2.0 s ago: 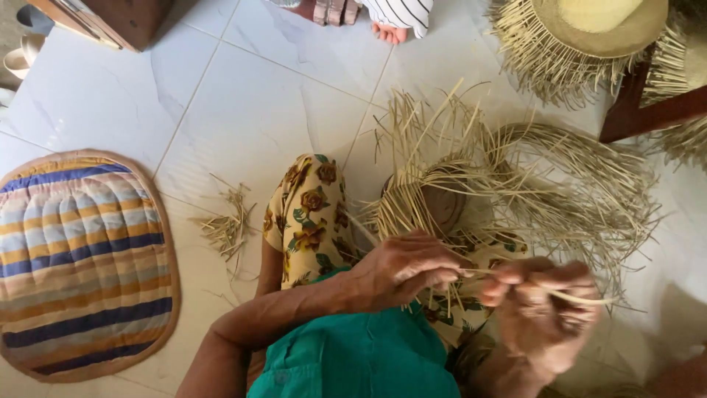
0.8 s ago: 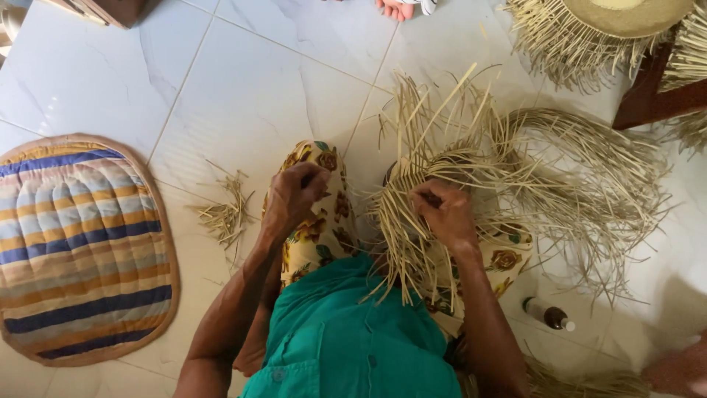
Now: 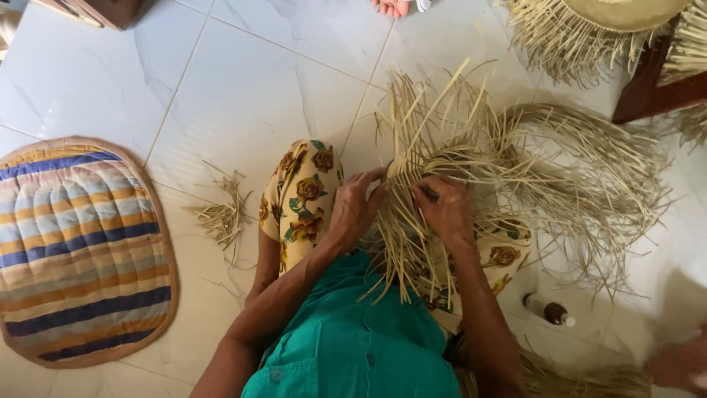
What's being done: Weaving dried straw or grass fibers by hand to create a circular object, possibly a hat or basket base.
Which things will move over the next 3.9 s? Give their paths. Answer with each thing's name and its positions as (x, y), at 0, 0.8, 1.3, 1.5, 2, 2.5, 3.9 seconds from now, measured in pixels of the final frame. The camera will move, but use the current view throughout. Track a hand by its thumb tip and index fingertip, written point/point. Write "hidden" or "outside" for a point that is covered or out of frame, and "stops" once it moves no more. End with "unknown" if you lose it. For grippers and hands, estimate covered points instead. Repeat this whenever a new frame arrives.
left hand: (385, 181)/(384, 167) (383, 170)/(381, 171) (376, 176)/(375, 171) (377, 175)/(381, 170) (381, 171)/(380, 165) (385, 171)/(385, 168) (388, 164)/(382, 175)
right hand: (417, 185)/(415, 183) (394, 205)/(401, 179) (384, 169)/(382, 169) (382, 175)/(388, 174) (391, 162)/(396, 156) (389, 179)/(386, 181) (390, 194)/(400, 191)

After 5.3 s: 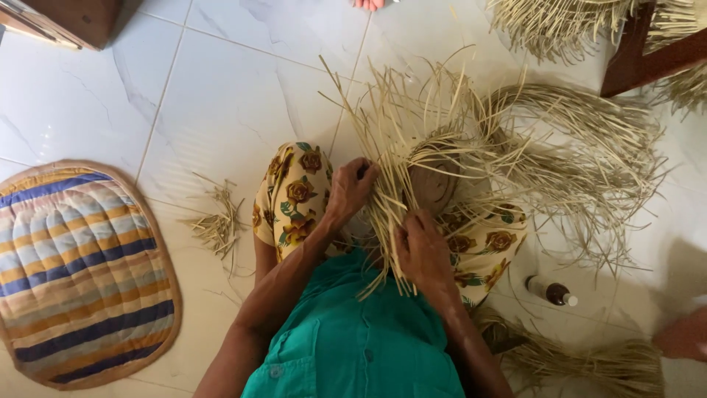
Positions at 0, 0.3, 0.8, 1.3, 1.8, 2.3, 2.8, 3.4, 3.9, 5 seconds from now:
long curved straw strand: hidden hidden hidden hidden (426, 210) (111, 127) (159, 160) (197, 150) stops
left hand: (373, 162)/(371, 177) (378, 163)/(356, 141) (398, 195)/(403, 195) (408, 196)/(411, 198) (415, 209)/(392, 237) (128, 143)/(131, 143) (144, 180)/(150, 178) (259, 174)/(248, 158) (382, 181)/(388, 160) (345, 194)/(356, 160)
right hand: (398, 231)/(401, 230) (408, 225)/(403, 218) (414, 197)/(415, 191) (413, 197)/(416, 198) (352, 243)/(368, 259) (387, 321)/(389, 314) (410, 307)/(390, 303) (489, 194)/(487, 197) (454, 163)/(457, 157) (484, 179)/(480, 180)

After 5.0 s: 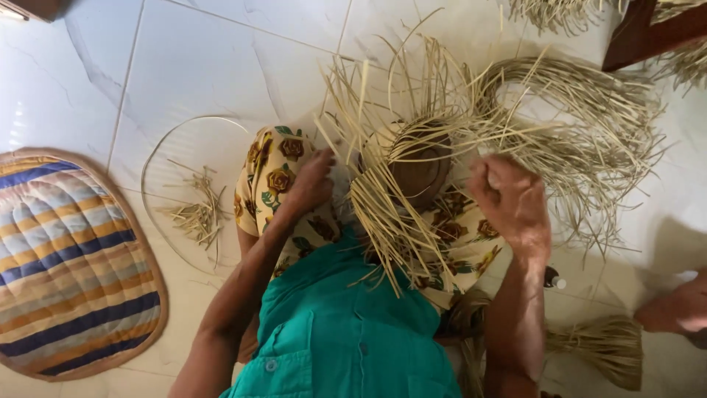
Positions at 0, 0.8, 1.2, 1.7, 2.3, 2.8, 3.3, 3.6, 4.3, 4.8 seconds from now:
left hand: (332, 182)/(342, 145) (371, 163)/(343, 156) (391, 157)/(377, 177) (391, 163)/(389, 163) (393, 167)/(389, 168) (394, 162)/(394, 160) (383, 152)/(389, 149) (387, 160)/(384, 144) (377, 168)/(374, 157) (360, 173)/(363, 168)
right hand: (479, 168)/(475, 168) (390, 178)/(404, 147) (370, 238)/(367, 209) (428, 163)/(424, 146) (384, 89)/(385, 87) (401, 162)/(399, 153) (391, 173)/(387, 175) (334, 196)/(328, 193) (320, 204)/(325, 204) (375, 183)/(360, 175)

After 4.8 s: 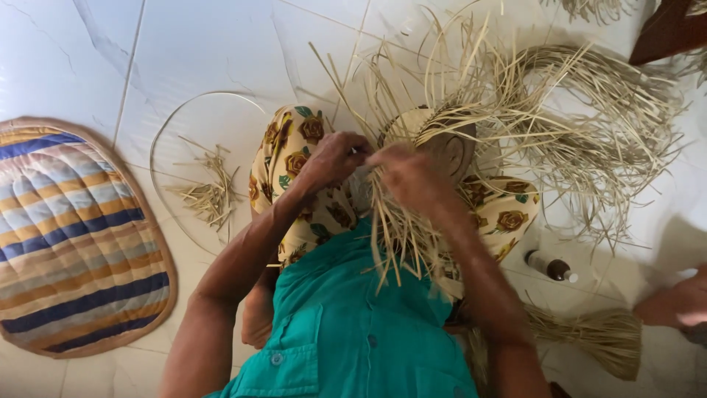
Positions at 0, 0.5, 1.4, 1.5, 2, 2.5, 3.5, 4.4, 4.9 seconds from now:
left hand: (370, 159)/(373, 154) (374, 159)/(373, 155) (369, 159)/(379, 157) (371, 157)/(375, 158) (373, 156)/(372, 159) (376, 158)/(375, 158) stops
right hand: (388, 171)/(373, 162) (424, 142)/(410, 112) (379, 154)/(385, 151) (373, 160)/(378, 157) (370, 137)/(381, 138) (389, 140)/(384, 141) (376, 158)/(384, 143) (384, 158)/(396, 129) (388, 148)/(397, 145)

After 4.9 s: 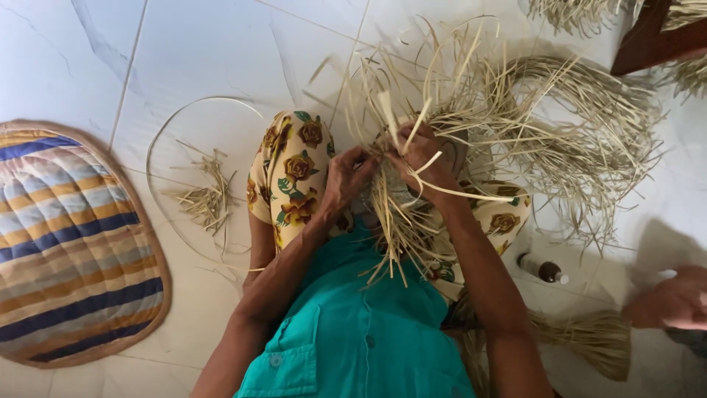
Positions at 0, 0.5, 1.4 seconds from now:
right hand: (386, 154)/(394, 150) (377, 162)/(383, 154) (386, 141)/(389, 126)

